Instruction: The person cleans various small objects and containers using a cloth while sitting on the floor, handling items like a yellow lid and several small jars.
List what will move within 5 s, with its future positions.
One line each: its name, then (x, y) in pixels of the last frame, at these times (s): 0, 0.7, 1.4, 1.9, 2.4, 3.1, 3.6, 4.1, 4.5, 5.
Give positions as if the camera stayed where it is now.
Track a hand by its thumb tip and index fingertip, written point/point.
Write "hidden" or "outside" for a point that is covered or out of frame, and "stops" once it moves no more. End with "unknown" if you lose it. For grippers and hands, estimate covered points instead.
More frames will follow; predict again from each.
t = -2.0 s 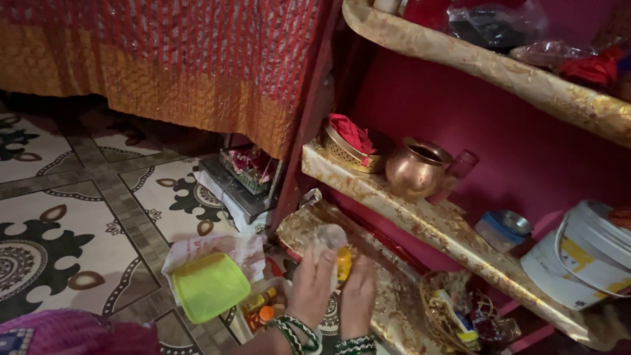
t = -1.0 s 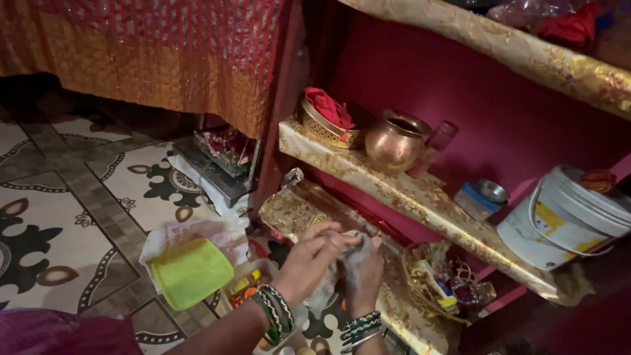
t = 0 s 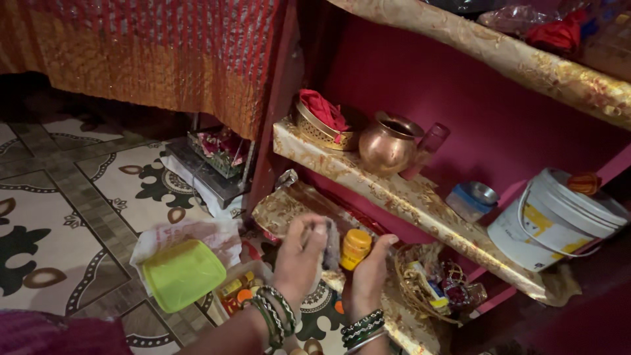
grey-white wiping cloth: (329, 248) (324, 247) (309, 282) (303, 292) (332, 226) (315, 297) (264, 227) (267, 247) (260, 253) (260, 257)
small yellow jar: (355, 248) (351, 249) (340, 252) (334, 250) (348, 252) (355, 273) (359, 330) (356, 336) stops
small orange jar: hidden (251, 340) (251, 340) (251, 340) (251, 340) (251, 340) (251, 340) (259, 301) (267, 287) (277, 268)
left hand: (319, 231)/(322, 221) (333, 260)/(336, 238) (336, 268)/(342, 234) (335, 261)/(337, 230) (302, 218)/(316, 208) (314, 267)/(314, 257) (266, 223)/(260, 219) (266, 235)/(262, 229) (258, 239)/(260, 238) (257, 245)/(255, 235)
right hand: (395, 237)/(355, 231) (387, 231)/(347, 245) (366, 229)/(343, 248) (355, 233)/(340, 260) (386, 233)/(353, 224) (381, 258)/(359, 265) (355, 327)/(362, 317) (263, 319)/(262, 311) stops

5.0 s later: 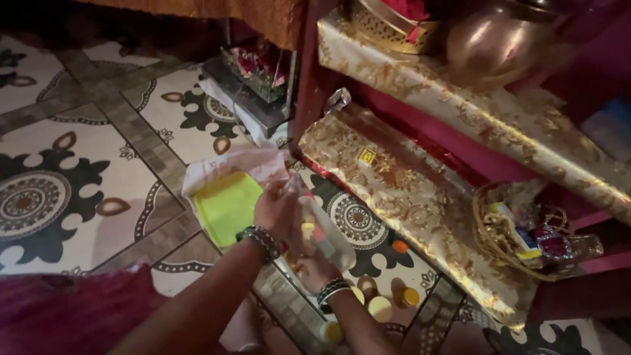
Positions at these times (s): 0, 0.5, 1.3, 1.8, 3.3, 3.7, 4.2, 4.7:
grey-white wiping cloth: (299, 202) (342, 194) (330, 161) (363, 186) (333, 176) (344, 156) (326, 227) (316, 157)
small orange jar: (321, 236) (341, 210) hidden hidden hidden hidden hidden hidden
left hand: (295, 189)/(292, 176) (332, 194)/(334, 188) (323, 160)/(324, 180) (338, 175)/(342, 173) (371, 193)/(369, 154) (320, 145)/(337, 138) (320, 146)/(330, 152) (351, 175)/(354, 128)
right hand: (301, 266)/(299, 257) (351, 202)/(345, 200) (336, 208)/(346, 188) (357, 196)/(374, 175) (428, 198)/(363, 171) (369, 188)/(363, 171) (359, 202)/(358, 174) (422, 210)/(370, 178)

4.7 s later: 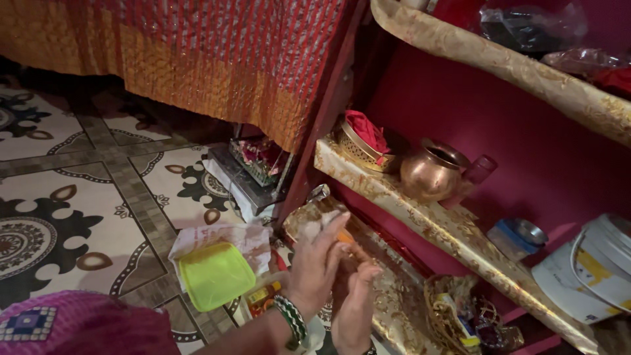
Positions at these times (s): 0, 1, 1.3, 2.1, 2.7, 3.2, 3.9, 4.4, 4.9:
grey-white wiping cloth: (317, 229) (324, 229) (342, 233) (315, 238) (359, 255) (361, 277) (344, 246) (352, 261) (316, 258)
small orange jar: (345, 240) (357, 251) (351, 250) (348, 257) hidden hidden (359, 278) stops
left hand: (339, 243)/(343, 213) (332, 248)/(338, 221) (344, 245)/(338, 208) (293, 218)/(303, 204) (374, 296)/(397, 268) (367, 276)/(361, 228) (334, 234)/(351, 244) (365, 255)/(344, 262) (302, 229)/(317, 240)
right hand: (383, 271)/(350, 248) (354, 260)/(351, 256) (353, 261)/(355, 242) (369, 263)/(354, 250) (365, 268)/(353, 256) (347, 294)/(347, 265) (381, 267)/(353, 264) (376, 274)/(353, 262) (396, 279)/(366, 262)

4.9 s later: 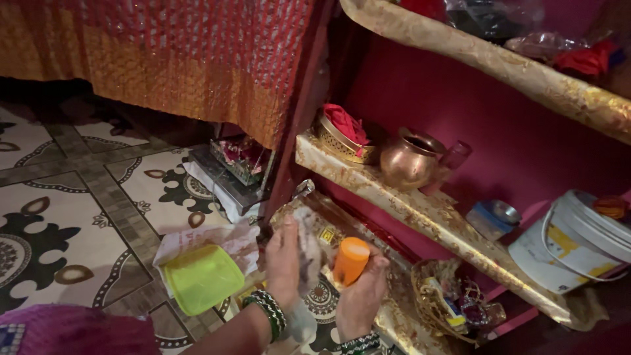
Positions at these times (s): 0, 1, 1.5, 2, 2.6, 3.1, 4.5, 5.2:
grey-white wiping cloth: (307, 247) (286, 234) (293, 241) (264, 230) (350, 259) (338, 237) (328, 229) (328, 225)
small orange jar: (350, 260) (355, 329) (350, 342) stops
wide yellow-amber jar: hidden hidden hidden hidden hidden (331, 275) (326, 251) (325, 252)
cream round jar lid: hidden hidden hidden hidden hidden (328, 272) (326, 241) (327, 241)
left hand: (290, 218)/(306, 229) (269, 215)/(287, 232) (283, 222)/(292, 233) (248, 217)/(260, 232) (330, 264)/(330, 248) (326, 227)/(327, 229) (305, 219)/(315, 229) (309, 215)/(314, 219)
right hand: (386, 261)/(356, 247) (354, 333)/(366, 319) (308, 300)/(312, 299) (276, 320)/(272, 299) (321, 257)/(308, 249) (347, 255)/(328, 259) (334, 251)/(335, 236) (353, 246)/(339, 239)

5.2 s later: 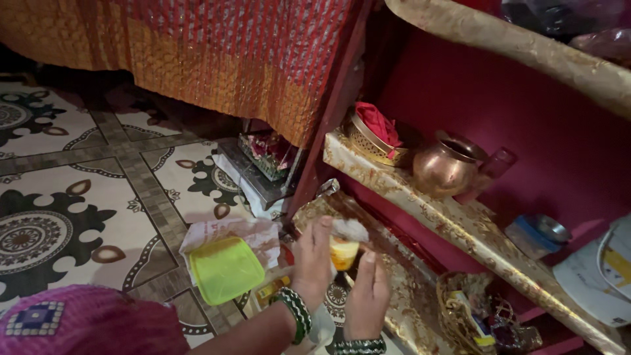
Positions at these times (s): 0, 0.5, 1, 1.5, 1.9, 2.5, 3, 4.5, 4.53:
grey-white wiping cloth: (347, 232) (344, 229) (358, 233) (366, 247) (331, 223) (380, 270) (344, 250) (372, 281) (373, 280)
wide yellow-amber jar: (342, 258) (347, 262) (351, 257) (362, 286) (382, 271) (383, 275) (383, 278) (411, 273) (410, 273)
cream round jar lid: (344, 248) (349, 249) (352, 249) (366, 271) (391, 262) (388, 266) (386, 269) (394, 265) (395, 265)
left hand: (328, 220)/(333, 224) (327, 213)/(330, 230) (332, 222)/(346, 227) (352, 228)/(355, 237) (302, 204)/(316, 209) (390, 284)/(381, 257) (349, 245)/(343, 212) (397, 289)/(395, 237) (398, 290)/(396, 238)
right hand: (371, 255)/(357, 246) (372, 255)/(347, 248) (363, 256)/(348, 237) (397, 262)/(375, 251) (419, 257)/(377, 251) (419, 261)/(379, 259) (434, 263)/(393, 256) (462, 268)/(415, 252) (460, 268)/(412, 253)

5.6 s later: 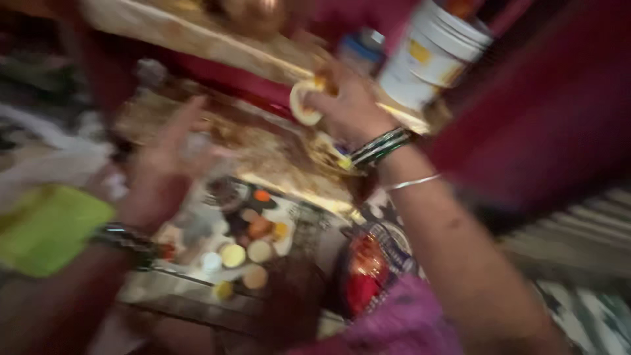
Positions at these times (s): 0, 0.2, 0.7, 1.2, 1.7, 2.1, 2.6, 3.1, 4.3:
grey-white wiping cloth: (209, 173) (117, 167) (196, 193) (179, 174) (184, 188) (220, 202) (207, 170) (171, 140) (183, 119)
wide yellow-amber jar: (320, 91) (435, 155) hidden hidden hidden hidden hidden hidden hidden
cream round jar lid: (306, 102) (425, 154) hidden hidden hidden hidden hidden hidden hidden
small bottle with orange cap: (124, 235) (124, 235) (124, 235) (124, 235) (124, 235) (138, 208) (153, 180) hidden (108, 106)
left hand: (219, 151)/(200, 100) (212, 151)/(196, 119) (185, 178)/(179, 172) (156, 125)/(167, 126) (139, 155)/(154, 161) (155, 231)/(155, 229) (179, 190)/(162, 174) (191, 169)/(180, 147) (150, 124)/(165, 106)
right hand: (303, 94)/(315, 67) (436, 162)/(437, 149) unknown

